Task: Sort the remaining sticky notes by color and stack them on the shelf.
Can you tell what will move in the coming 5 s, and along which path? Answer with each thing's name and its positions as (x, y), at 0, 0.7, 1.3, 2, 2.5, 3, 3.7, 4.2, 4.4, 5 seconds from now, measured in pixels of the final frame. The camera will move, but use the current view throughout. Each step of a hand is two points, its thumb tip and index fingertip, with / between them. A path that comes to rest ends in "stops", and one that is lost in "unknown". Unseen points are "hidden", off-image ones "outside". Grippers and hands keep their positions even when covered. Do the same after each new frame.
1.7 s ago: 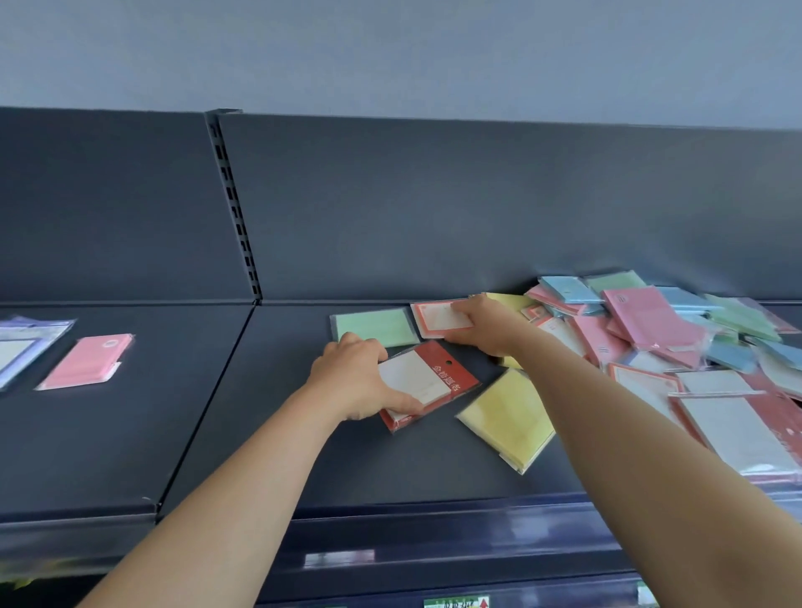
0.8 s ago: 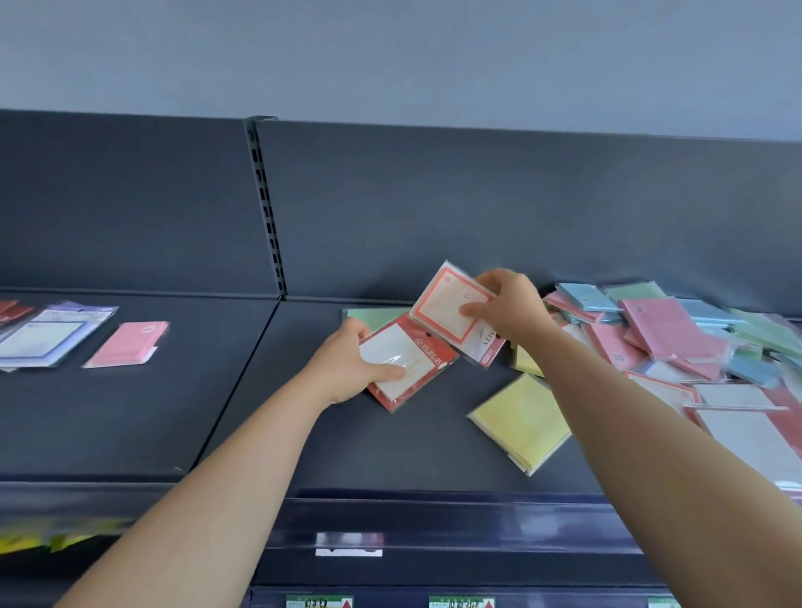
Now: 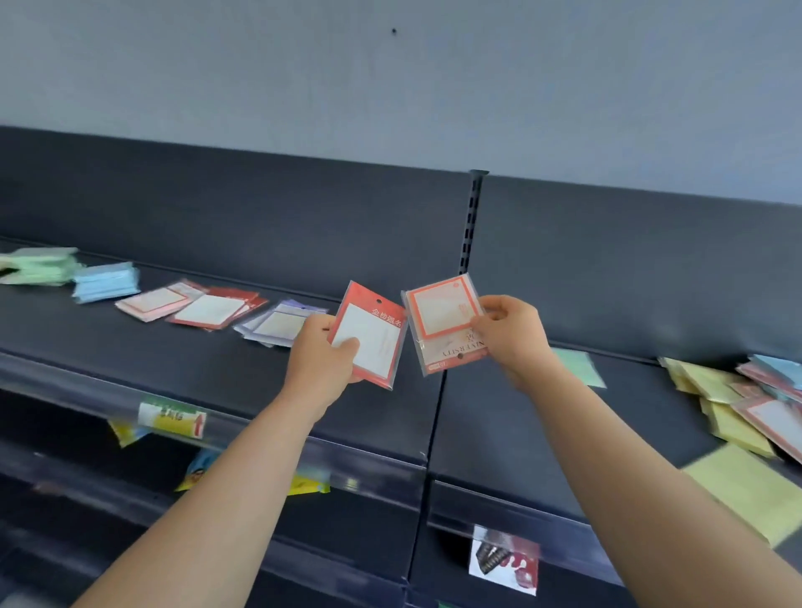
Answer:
white sticky note pack with red header: (368, 333) (114, 305) (84, 274) (170, 261) (218, 297) (221, 304) stops
orange-bordered sticky note pack: (446, 323) (244, 308) (185, 298) (152, 294) stops
green sticky note pack: (579, 366) (579, 366) (579, 366) (579, 366) (579, 366) (579, 366) (579, 366) (579, 366) (579, 366) (555, 367)
yellow sticky note pack: (746, 491) (746, 491) (746, 491) (746, 491) (746, 491) (746, 491) (746, 491) (746, 491) (653, 427) (625, 401)
left hand: (347, 339)/(348, 322) (83, 308)/(82, 293) (54, 278)/(54, 264) (137, 254)/(149, 243) (188, 299)/(193, 295) (193, 287)/(206, 287) (432, 370)/(441, 359) (543, 396)/(538, 387) (545, 380)/(539, 371) (548, 366)/(529, 340)
right hand: (483, 321)/(470, 307) (266, 302)/(272, 289) (202, 290)/(211, 284) (171, 263)/(175, 268) (217, 299)/(226, 308) (253, 307)/(268, 309) (519, 417)/(542, 396) (697, 480)/(700, 505) (655, 441)/(647, 446) (614, 402)/(647, 389)

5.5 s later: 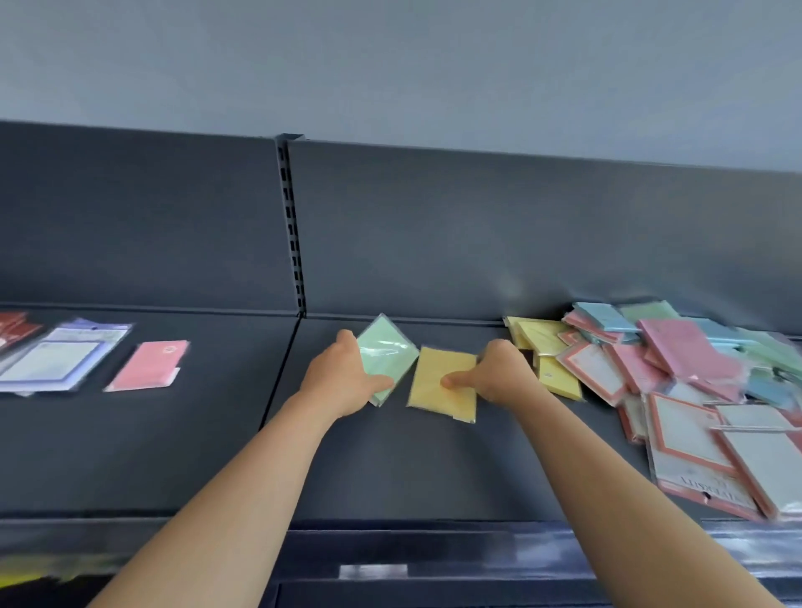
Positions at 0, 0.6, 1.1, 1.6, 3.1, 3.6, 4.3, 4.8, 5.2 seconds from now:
green sticky note pack: (386, 356) (345, 377) (93, 365) outside outside outside stops
yellow sticky note pack: (444, 384) (396, 382) (211, 357) outside outside outside outside outside outside
left hand: (387, 377)/(355, 358) (341, 396)/(322, 378) (56, 394)/(56, 367) outside outside outside outside outside outside
right hand: (440, 382)/(480, 373) (392, 383)/(399, 376) (221, 349)/(227, 338) outside outside outside outside outside outside

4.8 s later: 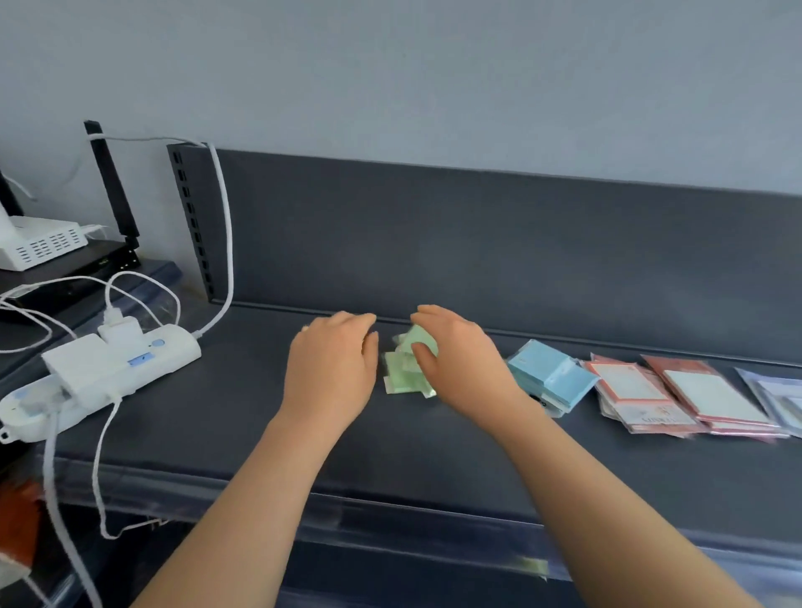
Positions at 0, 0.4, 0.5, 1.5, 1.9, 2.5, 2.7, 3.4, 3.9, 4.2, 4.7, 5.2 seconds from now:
left hand: (370, 327)/(373, 308) (579, 360)/(569, 343) (650, 373)/(637, 356) outside outside outside outside outside outside outside outside outside
right hand: (421, 339)/(419, 326) (634, 380)/(624, 348) (712, 400)/(696, 367) outside outside outside outside outside outside outside outside outside

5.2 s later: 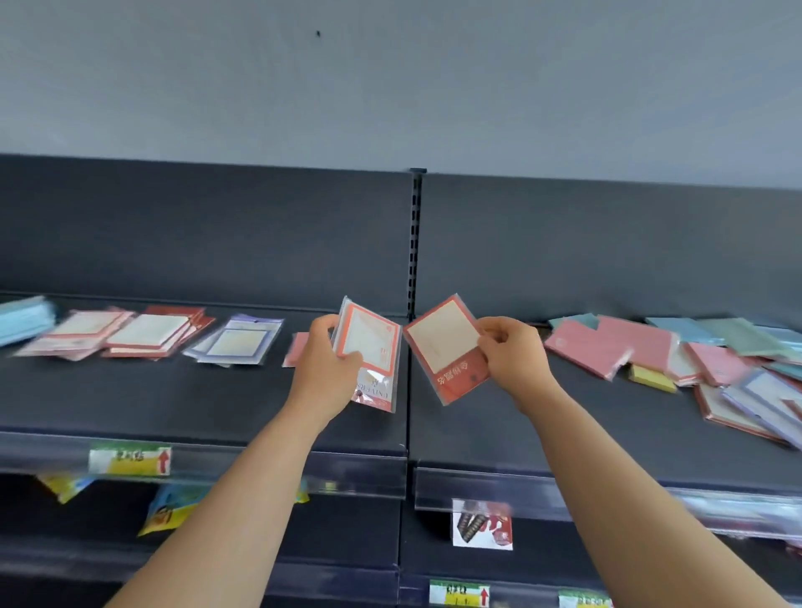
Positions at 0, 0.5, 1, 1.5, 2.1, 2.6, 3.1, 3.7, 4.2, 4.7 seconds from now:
orange-bordered sticky note pack: (367, 353) (248, 366) (92, 332) (72, 319) (92, 328) stops
white sticky note pack with red header: (449, 349) (343, 348) (222, 317) (175, 323) (165, 333) (158, 331) stops
large pink sticky note pack: (588, 349) (588, 349) (588, 349) (588, 349) (588, 349) (588, 349) (588, 349) (588, 349) (591, 350) (569, 343)
large pink sticky note pack: (639, 341) (639, 341) (639, 341) (639, 341) (639, 341) (639, 341) (639, 341) (639, 341) (630, 340) (617, 329)
left hand: (351, 352)/(348, 319) (227, 363)/(223, 342) (58, 327)/(68, 308) (43, 308)/(51, 301) (70, 304)/(72, 291) (202, 302)/(215, 289) (397, 340)/(400, 326) (527, 345)/(519, 330) (591, 355)/(555, 330) (568, 337)/(545, 328)
right hand: (492, 341)/(471, 331) (376, 333)/(371, 318) (255, 309)/(241, 299) (196, 318)/(184, 308) (164, 319)/(180, 329) (277, 317)/(294, 317) (465, 352)/(476, 344) (612, 373)/(614, 374) (649, 352)/(662, 322) (648, 328)/(627, 315)

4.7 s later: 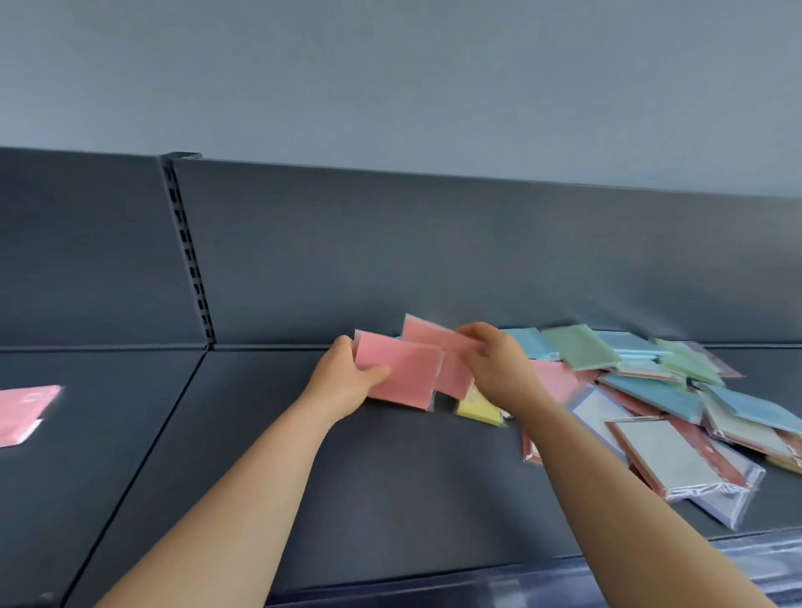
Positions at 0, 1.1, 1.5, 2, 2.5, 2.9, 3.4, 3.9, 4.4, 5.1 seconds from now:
large pink sticky note pack: (397, 370) (45, 406) outside outside stops
large pink sticky note pack: (442, 352) (97, 375) (59, 367) outside (5, 447) stops
small blue sticky note pack: (414, 344) (414, 344) (414, 344) (414, 344) (414, 344) (414, 344) (414, 344) (429, 347) (420, 381) (364, 372)
small pink sticky note pack: hidden (432, 361) (432, 361) (432, 361) (432, 361) (432, 361) (432, 361) (432, 361) (432, 361) (412, 353)
left hand: (386, 366)/(364, 355) (11, 396)/outside outside outside (6, 376)/(32, 344) (206, 376)/(218, 347) (417, 387)/(404, 378) (428, 357)/(417, 352) (419, 390)/(406, 370) (353, 372)/(344, 346)
right hand: (472, 349)/(454, 334) (104, 391)/(104, 377) (64, 393)/(64, 384) outside/(55, 428) (112, 395)/(155, 370) (290, 400)/(316, 380) (500, 392)/(509, 379) (497, 390)/(507, 388) (473, 385)/(462, 383) (419, 368)/(420, 361)

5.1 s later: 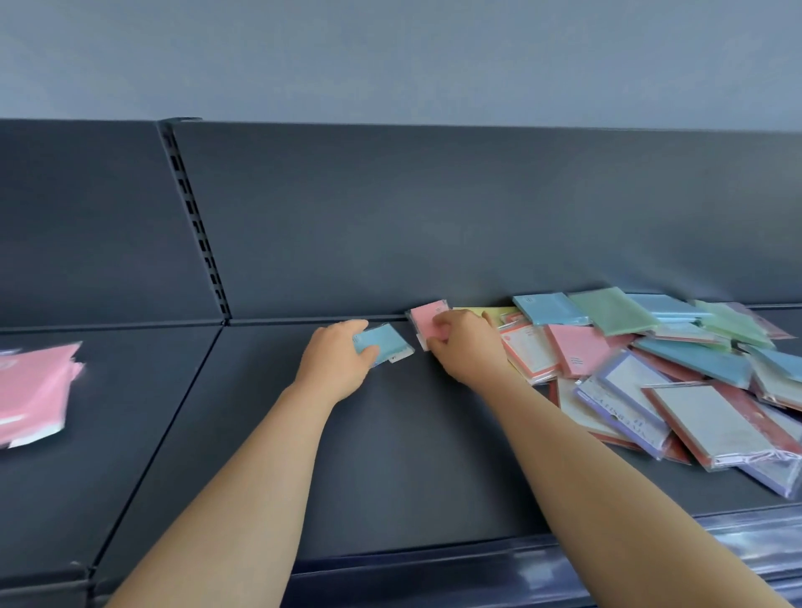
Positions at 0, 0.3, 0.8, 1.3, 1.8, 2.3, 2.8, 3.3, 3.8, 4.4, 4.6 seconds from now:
small blue sticky note pack: (382, 343) (378, 344) (352, 354) (226, 361) outside outside outside outside outside outside outside
small pink sticky note pack: (431, 322) (428, 324) (413, 343) (307, 343) outside outside outside outside outside outside outside
left hand: (371, 343)/(361, 317) (378, 352)/(365, 332) (334, 353)/(335, 348) (201, 365)/(210, 351) outside outside outside outside outside outside outside
right hand: (438, 336)/(439, 330) (440, 347)/(437, 311) (439, 344)/(420, 315) (325, 341)/(316, 310) outside outside outside outside outside outside outside

